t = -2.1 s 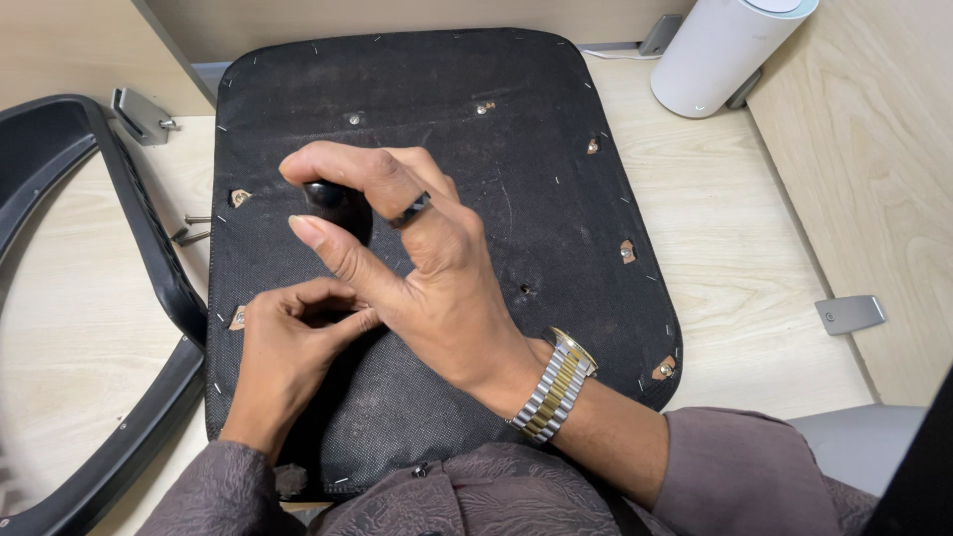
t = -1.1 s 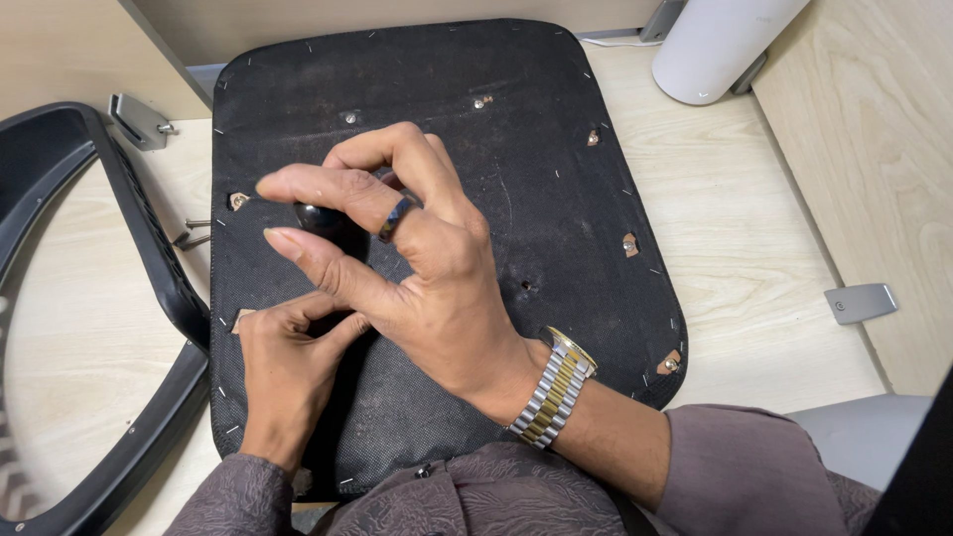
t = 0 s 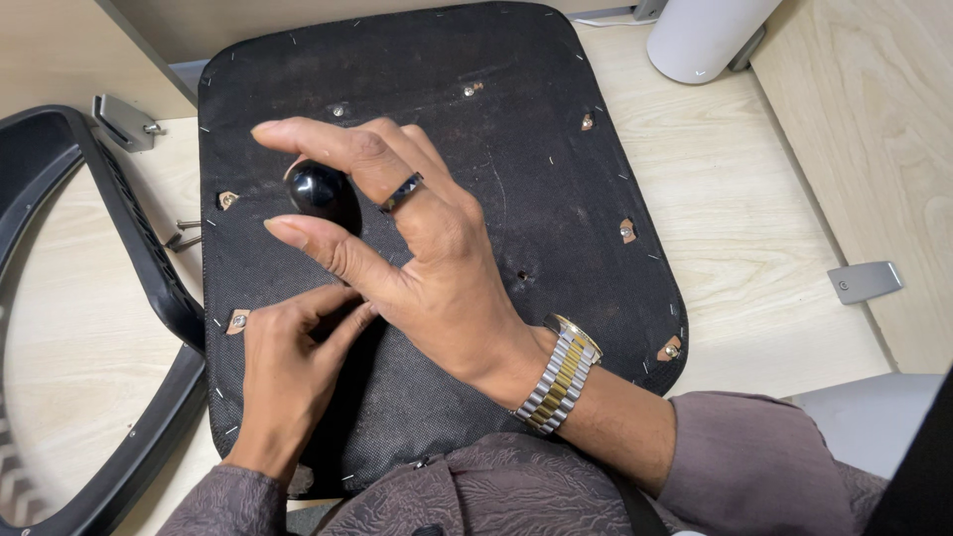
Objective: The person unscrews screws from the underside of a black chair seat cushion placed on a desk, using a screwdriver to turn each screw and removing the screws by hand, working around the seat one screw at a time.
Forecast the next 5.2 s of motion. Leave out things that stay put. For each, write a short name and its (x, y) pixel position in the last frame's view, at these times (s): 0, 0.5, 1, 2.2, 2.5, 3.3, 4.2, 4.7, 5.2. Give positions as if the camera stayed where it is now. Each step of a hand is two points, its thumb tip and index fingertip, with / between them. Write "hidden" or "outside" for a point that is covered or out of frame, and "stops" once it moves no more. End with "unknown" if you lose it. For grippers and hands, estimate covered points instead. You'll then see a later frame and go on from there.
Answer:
black-handled screwdriver: (332, 208) (326, 224) (304, 245) (319, 199) (339, 235) (318, 242) (329, 223) (328, 236) (328, 207)
left hand: (373, 310)/(363, 295) (370, 301)/(354, 283) (358, 294)/(342, 291) (366, 312)/(359, 291) (365, 307)/(350, 296) (361, 307)/(343, 296) (369, 315)/(353, 301) (367, 309)/(360, 286) (371, 314)/(364, 294)
right hand: (282, 245)/(282, 165) (275, 251)/(268, 179) (254, 278)/(249, 209) (288, 236)/(280, 169) (267, 257)/(269, 199) (269, 283)/(269, 180) (270, 262)/(276, 158) (265, 289)/(273, 194) (295, 241)/(293, 174)

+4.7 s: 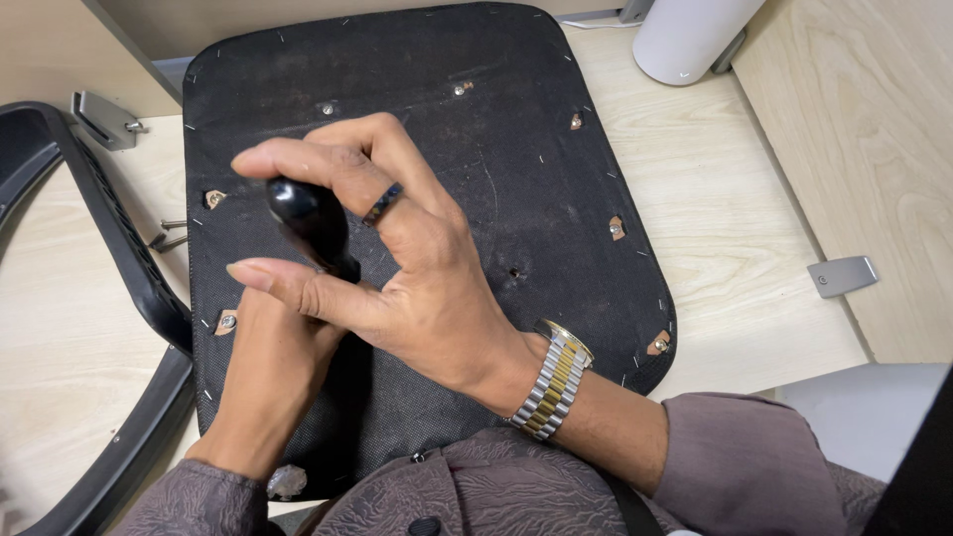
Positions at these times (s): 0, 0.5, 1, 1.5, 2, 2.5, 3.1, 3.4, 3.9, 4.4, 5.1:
black-handled screwdriver: (322, 232) (321, 202) (295, 238) (272, 259) (286, 239) (288, 259) (298, 249) (303, 218) (323, 207) (293, 268) (300, 235)
left hand: (358, 307)/(350, 285) (362, 313)/(355, 293) (352, 305)/(333, 292) (331, 299)/(313, 304) (346, 325)/(326, 308) (341, 315)/(315, 303) (344, 303)/(325, 297) (357, 319)/(337, 309) (357, 318)/(339, 305) (338, 299)/(316, 276) (346, 313)/(332, 301)
right hand: (257, 286)/(265, 189) (288, 237)/(285, 170) (264, 275)/(249, 199) (262, 281)/(241, 201) (239, 295)/(224, 210) (237, 303)/(226, 216) (237, 300)/(227, 214) (260, 268)/(247, 153) (273, 242)/(273, 165) (256, 301)/(238, 232) (253, 277)/(245, 193)

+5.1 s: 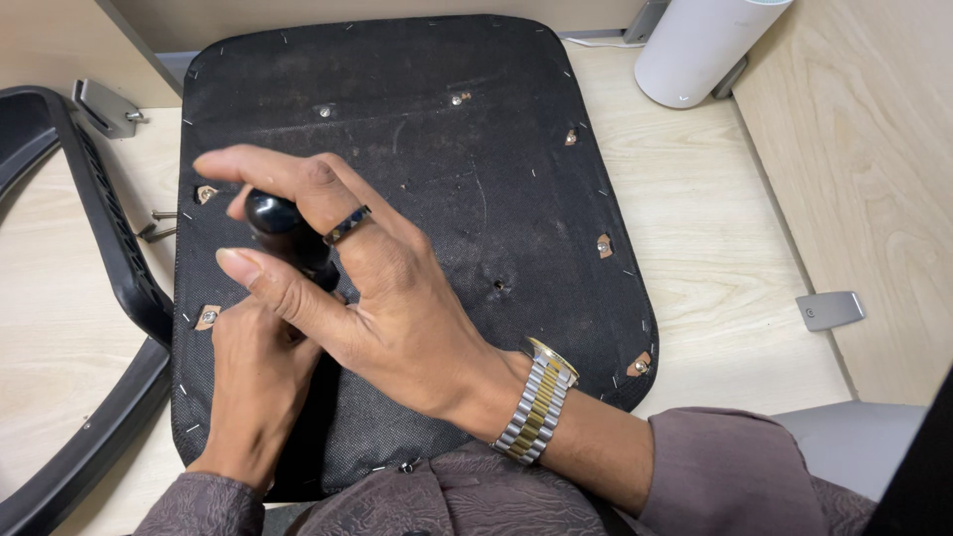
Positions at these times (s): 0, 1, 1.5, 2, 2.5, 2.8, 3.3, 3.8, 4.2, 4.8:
black-handled screwdriver: (295, 238) (290, 224) (266, 237) (286, 215) (283, 217) (280, 211) (285, 230) (285, 220) (311, 202) (317, 204)
left hand: (335, 316)/(321, 303) (340, 324)/(317, 303) (339, 309)/(317, 302) (340, 319)/(315, 304) (356, 300)/(319, 308) (341, 329)/(327, 314) (344, 318)/(316, 319) (340, 324)/(316, 325) (349, 327)/(338, 300) (351, 311)/(335, 297)
right hand: (244, 278)/(241, 193) (244, 267)/(252, 173) (226, 298)/(232, 186) (236, 284)/(242, 162) (230, 294)/(235, 155) (232, 288)/(240, 143) (226, 281)/(243, 134) (230, 260)/(247, 167) (258, 221)/(278, 182) (269, 236)/(297, 188)

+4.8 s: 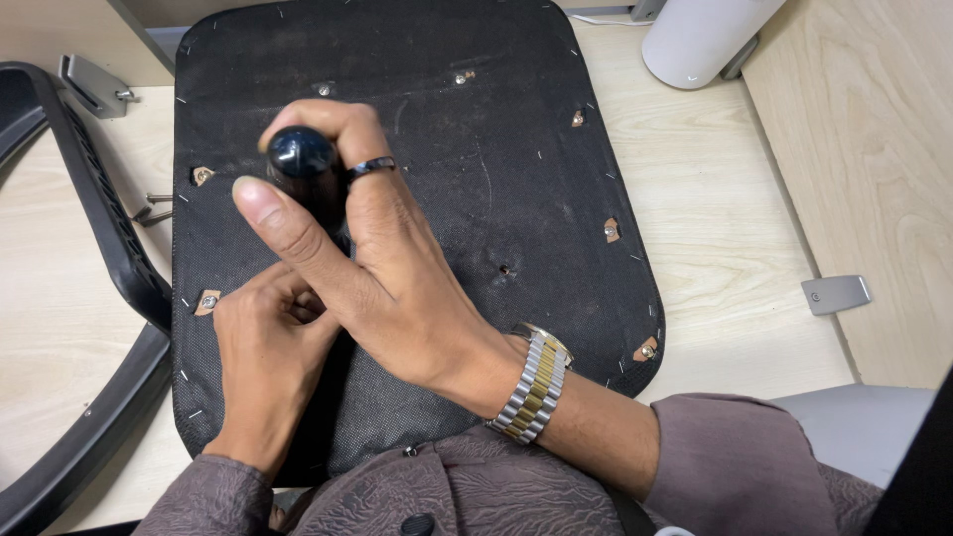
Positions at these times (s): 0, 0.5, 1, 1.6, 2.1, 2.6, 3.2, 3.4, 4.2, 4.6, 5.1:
black-handled screwdriver: (314, 182) (295, 181) (332, 182) (302, 185) (314, 178) (439, 134) (387, 288) (383, 291) (392, 280) stops
left hand: (349, 297)/(333, 282) (352, 309)/(344, 287) (359, 295)/(343, 280) (357, 307)/(332, 282) (356, 294)/(331, 286) (358, 277)/(335, 296) (350, 296)/(338, 283) (351, 292)/(330, 286) (346, 281)/(325, 279) (349, 284)/(332, 279) (348, 302)/(338, 279)
right hand: (263, 215)/(293, 165) (255, 226)/(258, 150) (275, 207)/(301, 151) (253, 230)/(271, 138) (266, 215)/(276, 146) (405, 110)/(403, 97) (374, 305)/(367, 275) (370, 313)/(368, 270) (366, 298)/(370, 272) stops

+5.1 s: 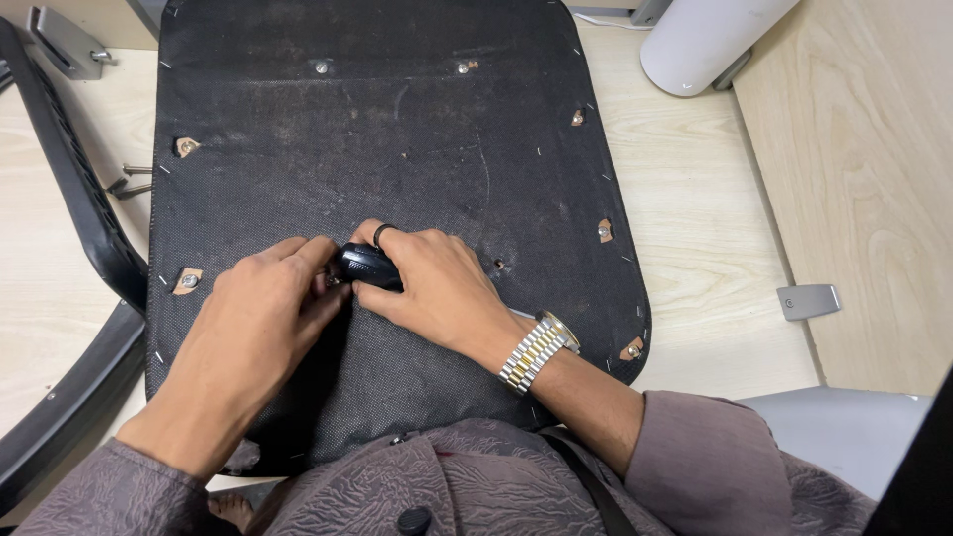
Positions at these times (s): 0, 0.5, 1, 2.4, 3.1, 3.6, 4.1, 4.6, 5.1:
black-handled screwdriver: (383, 271) (380, 270) (383, 271) (385, 268) (385, 268) (382, 270) (391, 224) (362, 167) (329, 171)
left hand: (343, 288)/(332, 265) (338, 281)/(325, 264) (341, 283)/(322, 273) (337, 280)/(316, 282) (341, 283)/(319, 273) (350, 274)/(308, 303) (349, 280)/(313, 280) (349, 287)/(346, 267) (347, 281)/(335, 273)
right hand: (363, 286)/(363, 260) (360, 290)/(360, 259) (361, 288)/(360, 257) (362, 282)/(359, 252) (363, 285)/(357, 255) (364, 285)/(358, 253) (337, 237)/(347, 215) (342, 135)/(316, 126) (283, 163)/(273, 142)

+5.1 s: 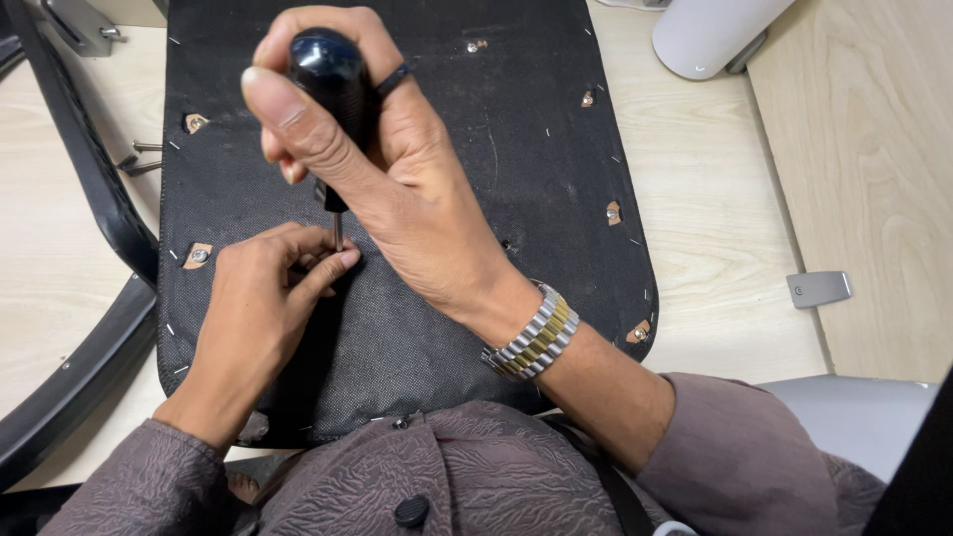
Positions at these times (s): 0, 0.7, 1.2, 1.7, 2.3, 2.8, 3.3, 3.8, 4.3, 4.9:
black-handled screwdriver: (335, 134) (331, 128) (343, 122) (344, 125) (298, 169) (297, 168) (298, 172) (302, 167) (298, 165) (304, 176)
left hand: (354, 259)/(342, 251) (356, 254)/(341, 250) (354, 253)/(341, 249) (359, 270)/(344, 253) (356, 265)/(344, 249) (355, 268)/(346, 252) (355, 269)/(345, 252) (355, 271)/(346, 252) (361, 264)/(339, 255) (351, 271)/(326, 261)
right hand: (287, 121)/(278, 103) (285, 109)/(280, 90) (302, 95)/(295, 78) (298, 90)/(293, 82) (306, 90)/(246, 156) (317, 96)/(250, 158) (311, 96)/(254, 165) (320, 90)/(256, 159) (326, 97)/(265, 107) (363, 54)/(272, 193)

